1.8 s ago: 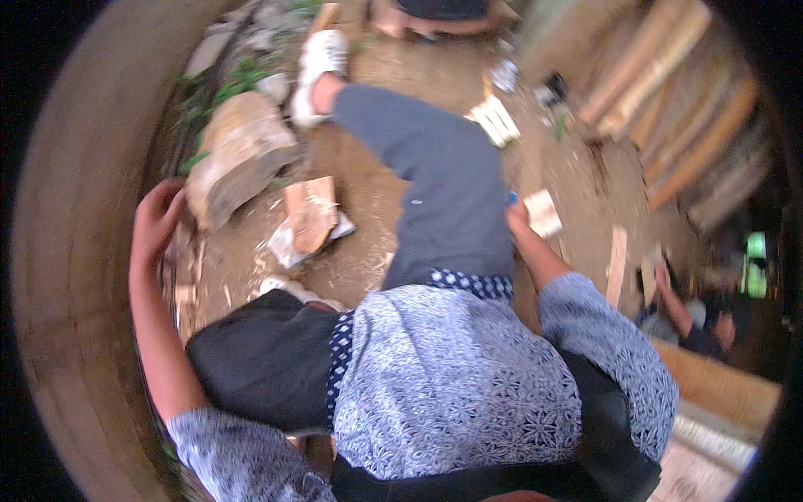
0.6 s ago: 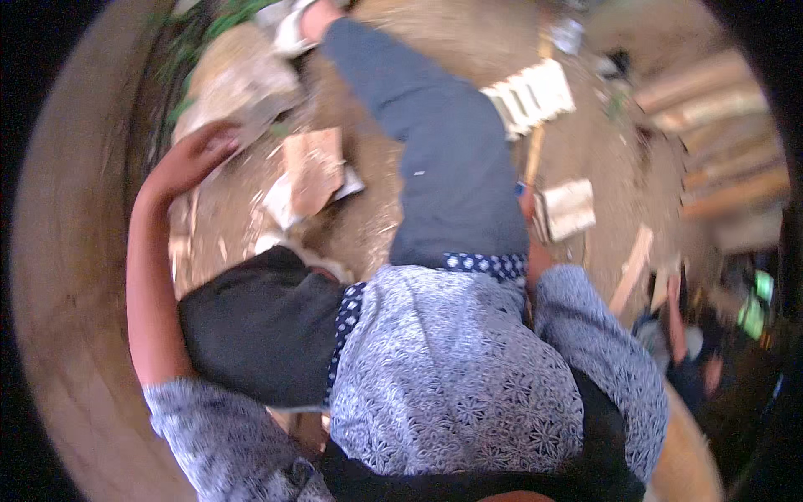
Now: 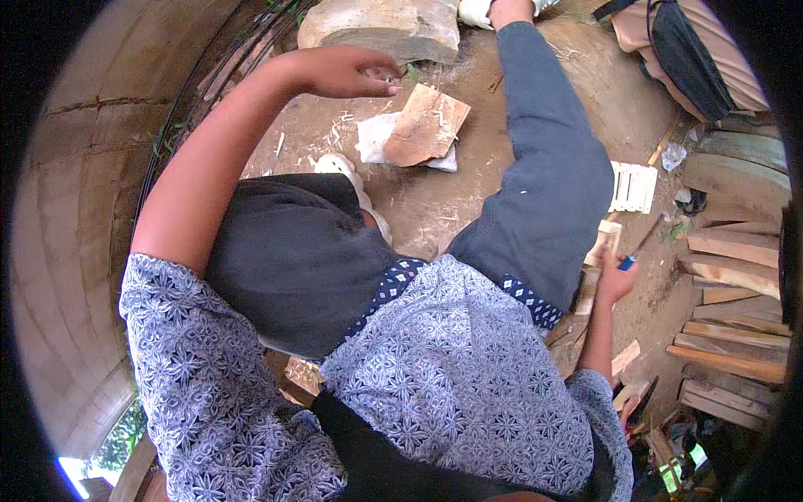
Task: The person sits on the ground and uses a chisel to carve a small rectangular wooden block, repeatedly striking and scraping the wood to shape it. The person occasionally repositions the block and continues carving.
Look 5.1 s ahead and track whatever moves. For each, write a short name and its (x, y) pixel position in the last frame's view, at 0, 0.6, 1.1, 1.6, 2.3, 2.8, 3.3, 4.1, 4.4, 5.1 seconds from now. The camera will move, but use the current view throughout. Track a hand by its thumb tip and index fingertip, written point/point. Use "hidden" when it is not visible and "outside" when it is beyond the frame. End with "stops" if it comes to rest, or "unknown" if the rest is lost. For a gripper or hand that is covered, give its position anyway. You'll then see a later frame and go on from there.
blue-handled chisel: (631, 257) (545, 75) (470, 112) (495, 107) (486, 91) (468, 92) (481, 93) (462, 92) (478, 89) (469, 92)
small rectangular recessed wooden block: (604, 243) (475, 91) (424, 118) (416, 114) (402, 130) (403, 132) (413, 142) stops
left hand: (394, 93)/(395, 73) (425, 44)/(427, 33) (439, 152)/(422, 85) (429, 114)/(393, 76) (404, 104)/(373, 117) (411, 99)/(382, 86) (407, 100)/(386, 107) stops
right hand: (604, 244)/(617, 258) (509, 88)/(534, 87) (462, 123)/(466, 117) (506, 119)/(510, 104) (535, 47)/(512, 67) (498, 51)/(485, 78) (514, 55)/(495, 82) (476, 57)/(468, 76) (527, 33)/(499, 48) (503, 52)/(481, 69)

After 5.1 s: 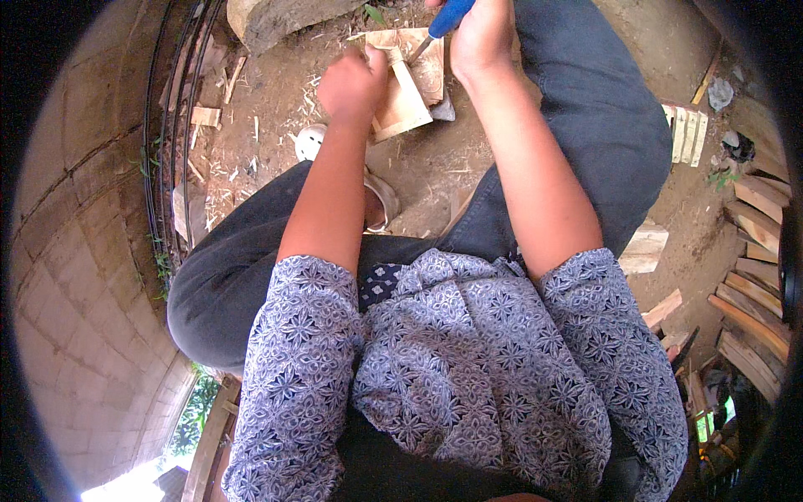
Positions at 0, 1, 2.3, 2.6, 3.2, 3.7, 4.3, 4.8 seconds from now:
blue-handled chisel: (437, 29) (447, 22) (450, 15) (445, 29) (460, 5) (450, 14) (440, 21) (442, 24)

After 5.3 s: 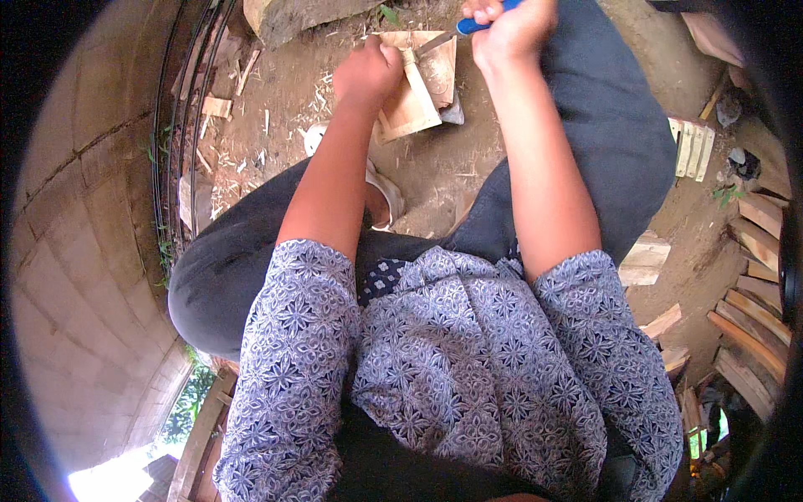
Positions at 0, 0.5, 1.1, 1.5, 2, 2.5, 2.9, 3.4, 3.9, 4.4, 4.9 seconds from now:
blue-handled chisel: (464, 26) (465, 16) (463, 20) (477, 7) (453, 27) (458, 21) (454, 15) (463, 17) (443, 28) (457, 22) (457, 25)

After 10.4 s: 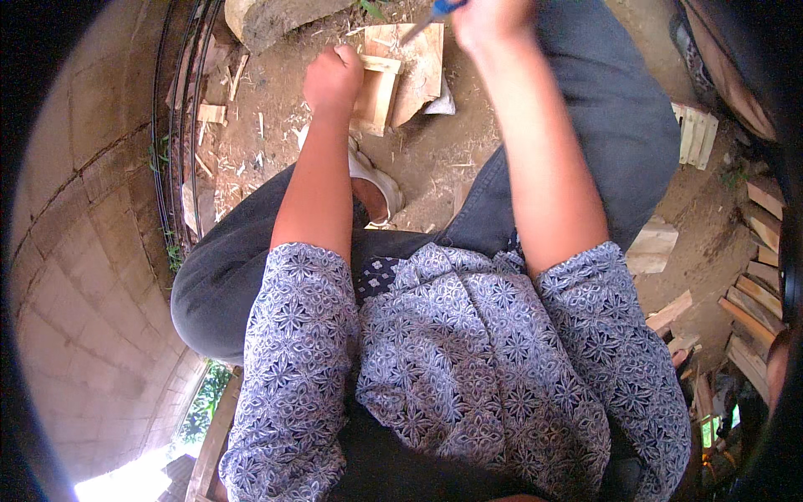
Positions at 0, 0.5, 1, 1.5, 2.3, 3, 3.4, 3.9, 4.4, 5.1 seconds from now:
blue-handled chisel: (442, 8) (432, 20) (427, 22) (433, 24) (426, 30) (435, 9) (427, 22) (434, 13) outside (418, 35)

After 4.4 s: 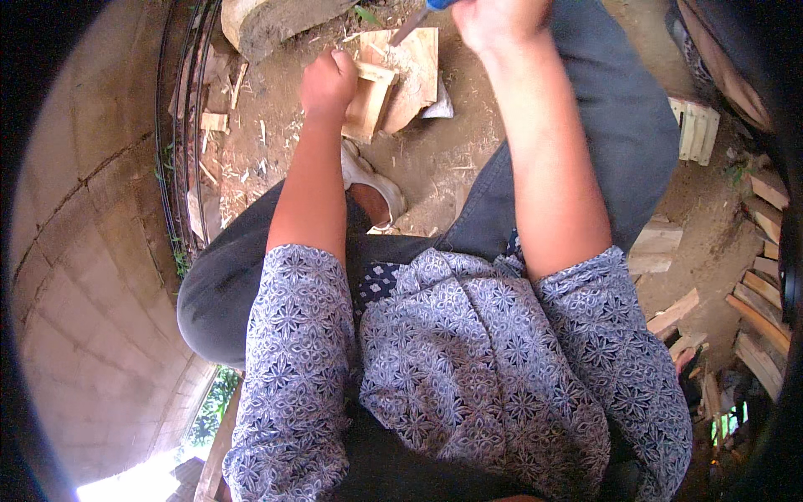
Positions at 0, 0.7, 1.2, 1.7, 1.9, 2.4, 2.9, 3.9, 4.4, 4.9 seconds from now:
blue-handled chisel: (434, 4) (415, 40) (424, 31) (426, 27) (424, 17) (438, 11) (426, 25) (424, 27) (415, 39) (420, 33)
right hand: outside outside/(413, 4) outside outside outside outside outside outside outside outside

